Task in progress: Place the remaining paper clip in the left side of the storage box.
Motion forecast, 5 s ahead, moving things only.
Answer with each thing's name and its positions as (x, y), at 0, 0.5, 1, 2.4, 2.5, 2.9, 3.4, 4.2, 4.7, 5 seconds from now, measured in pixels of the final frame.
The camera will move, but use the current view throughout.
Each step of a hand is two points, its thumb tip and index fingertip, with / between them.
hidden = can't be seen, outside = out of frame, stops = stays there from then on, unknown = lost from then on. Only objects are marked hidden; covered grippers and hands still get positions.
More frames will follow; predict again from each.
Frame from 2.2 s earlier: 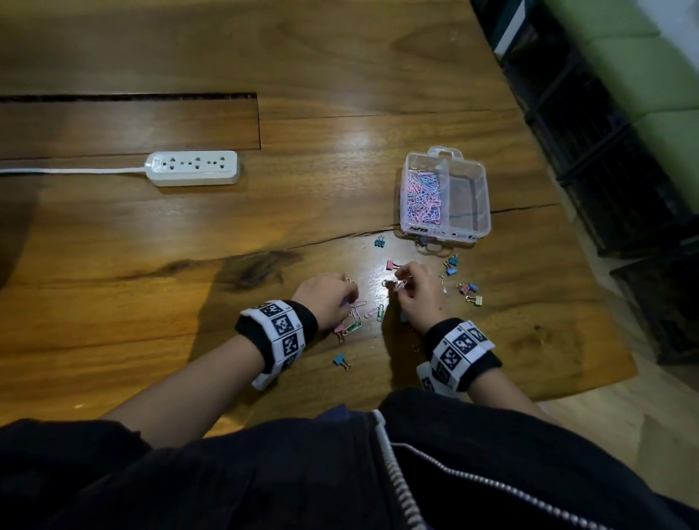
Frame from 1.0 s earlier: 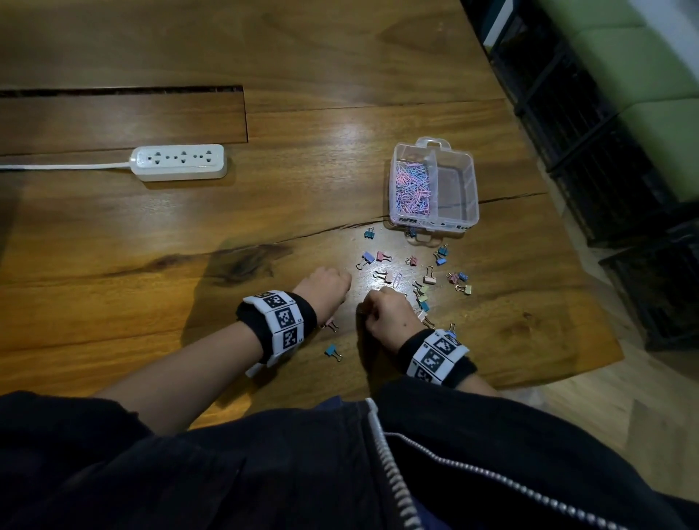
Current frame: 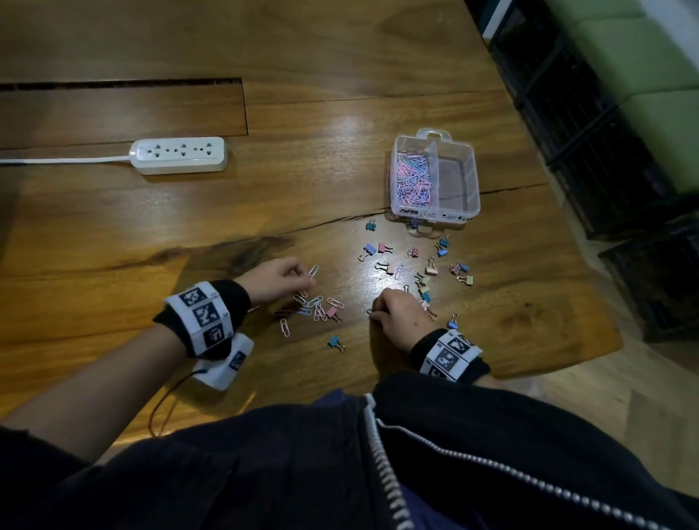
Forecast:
pink paper clip: hidden hidden hidden (294, 309) (294, 309) (294, 309) (279, 309) (254, 309) hidden hidden
bunch of pastel paper clips: (309, 305) hidden hidden (291, 270) (280, 267) hidden hidden hidden hidden hidden
left hand: (315, 283)/(310, 282) (329, 315)/(331, 298) (330, 307)/(319, 306) (290, 277)/(291, 278) (276, 276)/(284, 271) (278, 273)/(287, 284) (301, 302)/(289, 309) (261, 307)/(249, 306) (298, 250)/(290, 255) (326, 268)/(309, 266)
right hand: (371, 307)/(375, 305) (418, 268)/(409, 258) (399, 267)/(406, 264) (349, 301)/(356, 306) (354, 289)/(358, 290) (353, 267)/(354, 267) (344, 292)/(339, 282) (294, 268)/(301, 274) (318, 305)/(313, 291) (374, 272)/(371, 277)

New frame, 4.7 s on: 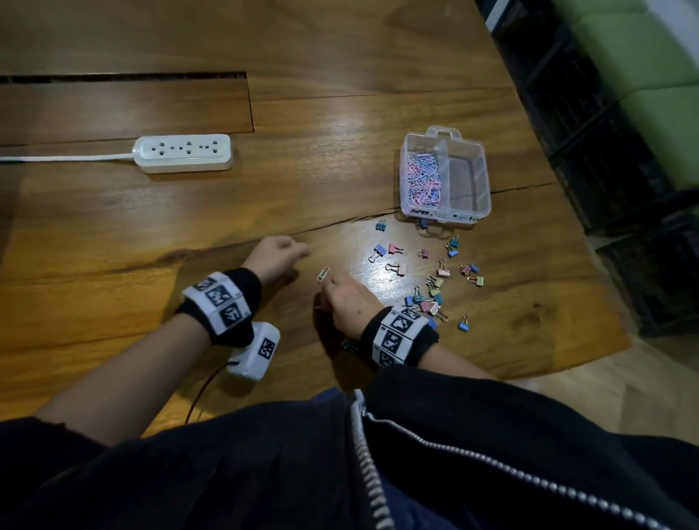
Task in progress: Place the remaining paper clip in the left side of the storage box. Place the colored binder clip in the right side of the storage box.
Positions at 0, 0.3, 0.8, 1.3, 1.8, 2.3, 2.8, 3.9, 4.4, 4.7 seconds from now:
teal binder clip: (346, 344) (346, 344) (346, 344) (346, 344) (346, 344) (346, 344) (373, 297) (373, 307) stops
pink binder clip: (343, 303) (343, 303) (343, 303) (343, 303) (343, 303) (343, 303) (377, 277) hidden hidden hidden
pink binder clip: (393, 249) (393, 249) (393, 249) (394, 249) (395, 249) (405, 274) (405, 274) hidden hidden hidden
dark teal binder clip: (380, 226) (380, 226) (380, 226) (380, 226) (380, 226) (380, 226) (380, 226) (409, 244) (453, 193) (480, 162)
teal binder clip: hidden hidden hidden hidden (459, 240) (457, 241) (424, 255) stops
left hand: (310, 251)/(303, 257) (337, 269)/(319, 267) (370, 212)/(376, 209) (456, 125)/(451, 146) (389, 245)/(394, 236) (342, 350)/(352, 274) (384, 307)/(381, 249) (413, 253)/(421, 244) (465, 192)/(477, 185) (398, 290)/(412, 240)
right hand: (330, 307)/(323, 293) (387, 274)/(384, 279) (443, 181)/(451, 178) (471, 212)/(462, 210) (422, 255)/(413, 247) (456, 265)/(456, 238) (460, 309)/(464, 279) (447, 290)/(443, 284) (473, 281)/(468, 274) (495, 199)/(492, 194)

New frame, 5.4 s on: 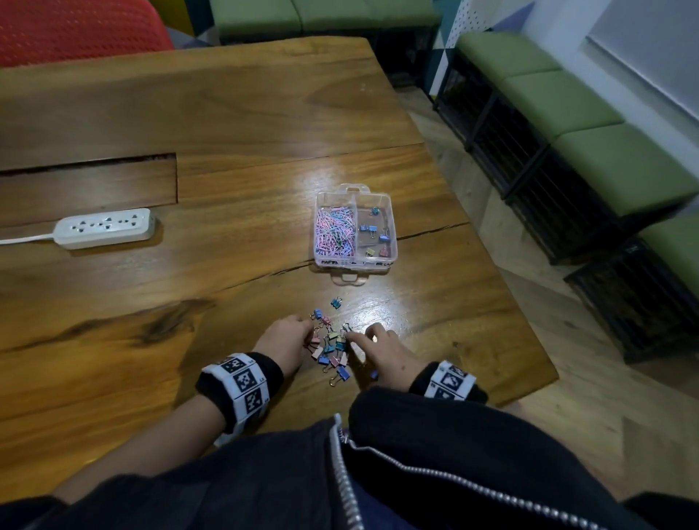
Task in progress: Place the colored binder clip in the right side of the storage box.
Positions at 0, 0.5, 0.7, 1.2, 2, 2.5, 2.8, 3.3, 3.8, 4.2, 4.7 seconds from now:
teal binder clip: hidden hidden hidden (337, 351) (344, 346) (351, 344) (351, 344) (351, 344) (351, 344) (354, 347) hidden
left hand: (305, 334)/(314, 329) (355, 263)/(360, 254) (368, 250)/(376, 235) (311, 323)/(356, 295) (313, 322)/(316, 314) (377, 232)/(377, 230) (358, 284)/(365, 273) (321, 359)/(337, 338) (328, 344)/(333, 332) (321, 333)/(324, 328) (379, 239)/(380, 231)
right hand: (367, 393)/(343, 335) (358, 346)/(343, 331) (369, 338)/(362, 332) (380, 238)/(379, 232) (351, 347)/(346, 339) (364, 360)/(362, 341) (369, 358)/(367, 342) (377, 343)/(371, 338) (375, 244)/(375, 240) (345, 357)/(340, 336) (372, 350)/(366, 346)

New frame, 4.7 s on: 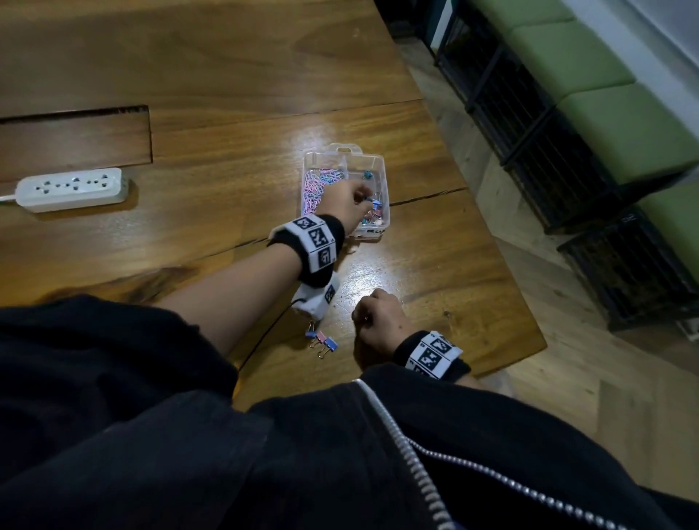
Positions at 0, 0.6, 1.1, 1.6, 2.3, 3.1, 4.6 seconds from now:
blue binder clip: (310, 333) (303, 327) (298, 321) hidden hidden hidden hidden
left hand: (370, 204)/(371, 196) (320, 333)/(327, 316) (302, 319)/(305, 319) (319, 342)/(329, 324) (326, 337)/(326, 323) (358, 223)/(363, 222) (302, 339)/(311, 341)
right hand: (361, 320)/(355, 315) (365, 321)/(360, 323) (377, 308)/(365, 309) (381, 341)/(379, 324) (324, 354)/(335, 343) (347, 346)/(342, 338) (366, 193)/(361, 188)

